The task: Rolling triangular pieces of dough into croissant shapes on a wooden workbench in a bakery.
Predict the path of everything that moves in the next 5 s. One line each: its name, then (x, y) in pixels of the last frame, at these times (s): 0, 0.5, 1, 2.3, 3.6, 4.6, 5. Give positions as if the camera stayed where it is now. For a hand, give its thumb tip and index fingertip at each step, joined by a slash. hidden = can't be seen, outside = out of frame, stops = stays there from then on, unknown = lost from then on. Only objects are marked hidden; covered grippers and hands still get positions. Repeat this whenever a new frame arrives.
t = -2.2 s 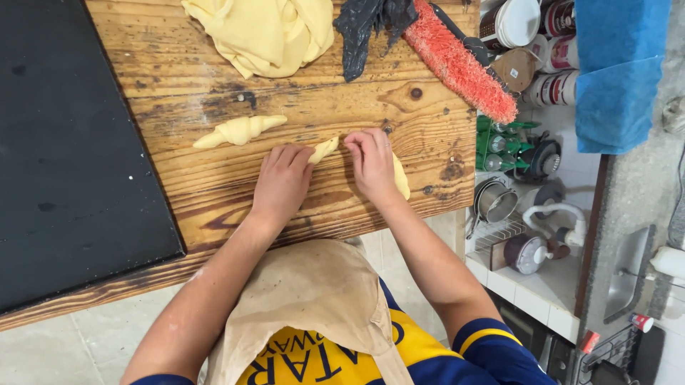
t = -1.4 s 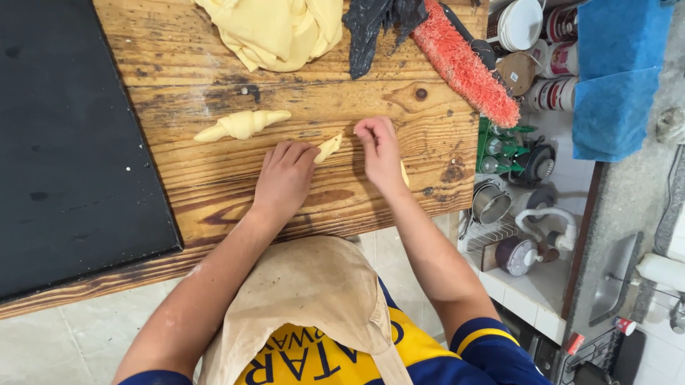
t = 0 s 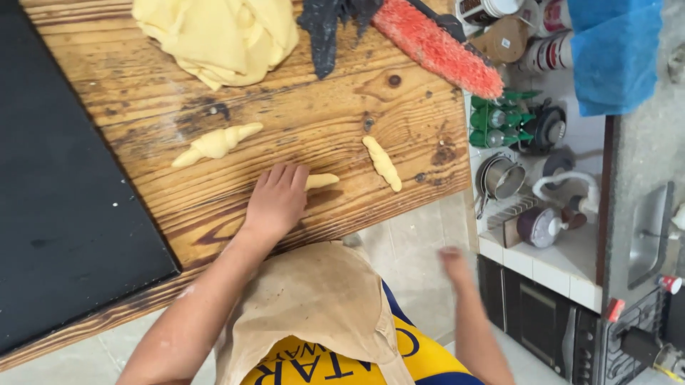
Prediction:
slim rolled dough croissant: (305, 184) (240, 128) (306, 110) hidden (307, 118) stops
small rolled dough croissant: (382, 163) (382, 163) (387, 99) hidden (377, 97) stops
dough piece for a long croissant: hidden hidden hidden (372, 120) (313, 181) (305, 185) (297, 185)
left hand: (301, 198)/(300, 176) (250, 132)/(252, 112) (318, 139)/(291, 89) (382, 114)/(367, 81) (224, 201)/(225, 186) (338, 226)/(334, 217) (291, 197)/(261, 179)
right hand: (442, 250)/(444, 245) (366, 179)/(398, 139) (385, 122)/(397, 78) (392, 91)/(377, 77) (374, 161)/(364, 162) (337, 200)/(332, 194) (308, 191)/(287, 157)

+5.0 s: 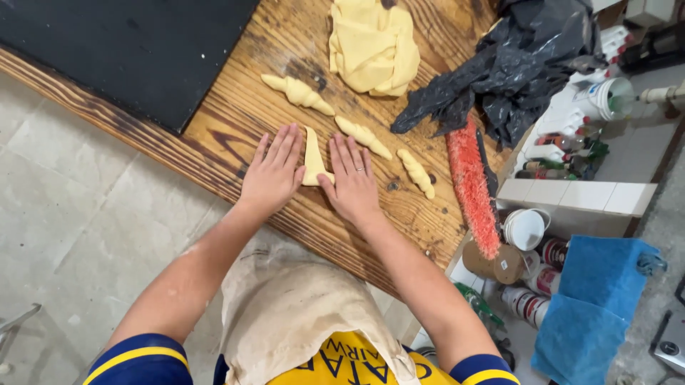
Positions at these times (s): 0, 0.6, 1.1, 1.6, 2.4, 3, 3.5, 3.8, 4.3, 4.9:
dough piece for a long croissant: (314, 168) (320, 187) (324, 199) (308, 173) (296, 143) (309, 138) stops
dough piece for a thin croissant: hidden hidden hidden hidden hidden hidden (394, 52) (393, 63) (396, 66) (364, 128)
left hand: (305, 167)/(301, 134) (304, 159)/(315, 136) (306, 178)/(320, 149) (293, 155)/(305, 131) (258, 125)/(267, 104) (214, 153)/(225, 142) (228, 153)/(233, 140) (223, 162)/(226, 146) (184, 192)/(185, 179) (304, 166)/(300, 117)
right hand: (319, 176)/(330, 141) (293, 201)/(301, 163) (322, 214)/(314, 198) (297, 173)/(309, 132) (278, 99)/(296, 60) (390, 54)/(411, 30) (405, 48)/(415, 39) (415, 57)/(403, 79) (427, 53)/(422, 67) (379, 115)/(376, 95)

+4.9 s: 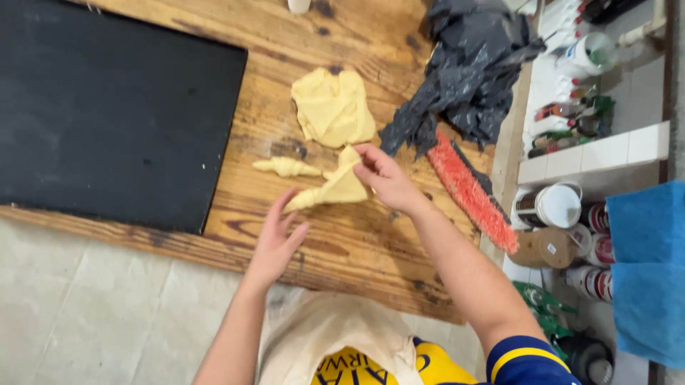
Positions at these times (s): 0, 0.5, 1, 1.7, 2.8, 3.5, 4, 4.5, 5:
dough piece for a thin croissant: (345, 180) (382, 240) (400, 261) (373, 245) (365, 234) (369, 243) (384, 259) (372, 236) (375, 240)
left hand: (306, 227)/(290, 189) (360, 252)/(357, 243) (360, 269)/(360, 260) (352, 208)/(344, 189) (352, 239)/(347, 213) (349, 222)/(367, 214) (359, 249)/(369, 227) (359, 243)/(368, 218) (361, 232)/(364, 207)
right hand: (353, 165)/(345, 151) (395, 211)/(400, 206) (431, 230)/(432, 228) (402, 275)/(404, 263) (368, 238)/(380, 208) (352, 256)/(357, 220) (390, 280)/(381, 267) (370, 253)/(367, 228) (353, 254)/(354, 220)

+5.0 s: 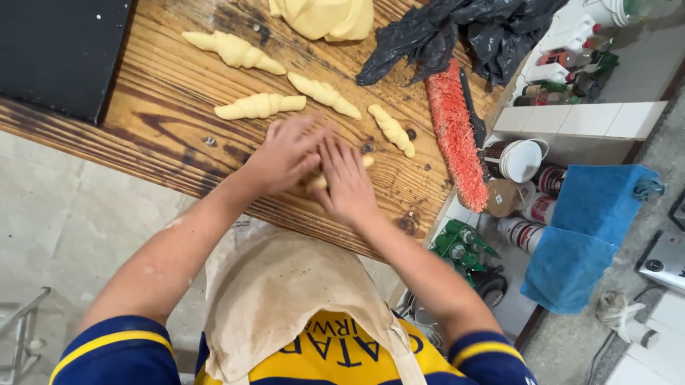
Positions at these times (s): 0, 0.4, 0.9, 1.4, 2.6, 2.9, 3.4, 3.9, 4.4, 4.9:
dough piece for a thin croissant: (337, 173) (326, 134) stops
dough piece for a short croissant: hidden hidden outside outside (193, 155) (199, 152) (324, 184) (403, 227) (394, 259) (393, 248)
left hand: (323, 161)/(332, 130) (210, 173)/(210, 147) (144, 163)/(140, 140) (129, 157)/(134, 137) (159, 172)/(171, 158) (129, 173)/(146, 163) (262, 204)/(273, 154) (400, 226)/(404, 213) (374, 273)/(372, 278) (350, 258)/(356, 255)
right hand: (308, 184)/(317, 143) (328, 18)/outside outside outside (203, 111)/(221, 124) (230, 98)/(240, 125) (322, 174)/(337, 169) (424, 220)/(436, 209) (426, 242)/(424, 227) (426, 234)/(426, 221)

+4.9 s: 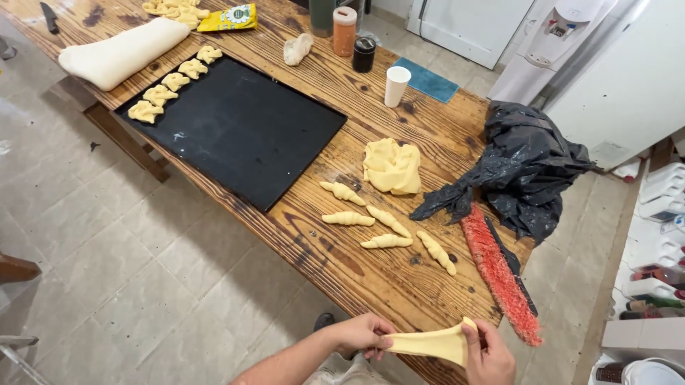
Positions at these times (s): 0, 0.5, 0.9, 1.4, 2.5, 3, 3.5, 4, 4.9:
dough piece for a short croissant: (437, 343) (443, 355) (400, 299) (399, 299) (403, 306) (403, 302) (397, 277) (408, 291) (404, 280)
left hand: (394, 342)/(401, 347) (379, 331)/(386, 328) (396, 286)/(389, 277) (381, 322)/(389, 318) (386, 295)/(404, 272) (394, 284)/(408, 269) (387, 272)/(396, 252) (393, 280)/(406, 259) (378, 258)/(385, 240)
right hand: (466, 327)/(470, 325) (480, 350)/(481, 352) (425, 347)/(439, 335) (402, 327)/(402, 323) (386, 337)/(392, 306) (402, 317)/(398, 306) (388, 277)/(400, 249) (397, 324)/(400, 302) (387, 281)/(400, 249)

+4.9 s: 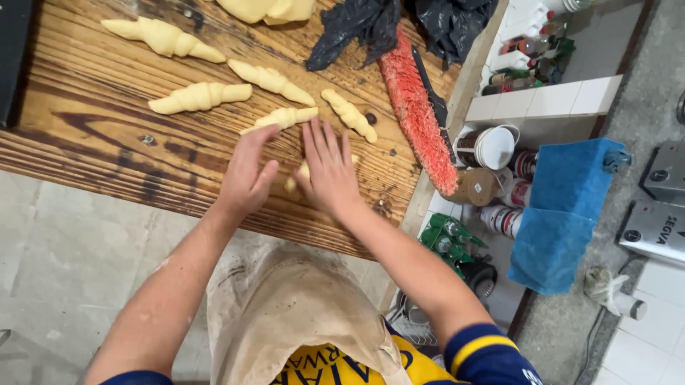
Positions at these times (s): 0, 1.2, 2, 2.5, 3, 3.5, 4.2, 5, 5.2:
dough piece for a short croissant: (318, 171) (319, 155) stops
triangular dough piece: hidden hidden outside outside (181, 74) (123, 127) (119, 140) (250, 223) (291, 230)
left hand: (277, 160)/(279, 126) (100, 214)/(99, 193) (1, 153)/(17, 140) (18, 131)/(47, 114) (178, 99)/(182, 96) (92, 152)/(122, 144) (65, 163)/(96, 149) (195, 218)/(211, 209) (202, 221)/(215, 208)
right hand: (293, 171)/(303, 126) (275, 43)/outside outside outside (193, 48)/(190, 15) (149, 84)/(160, 75) (139, 83)/(153, 86) (280, 207)/(294, 200) (345, 220)/(355, 214)

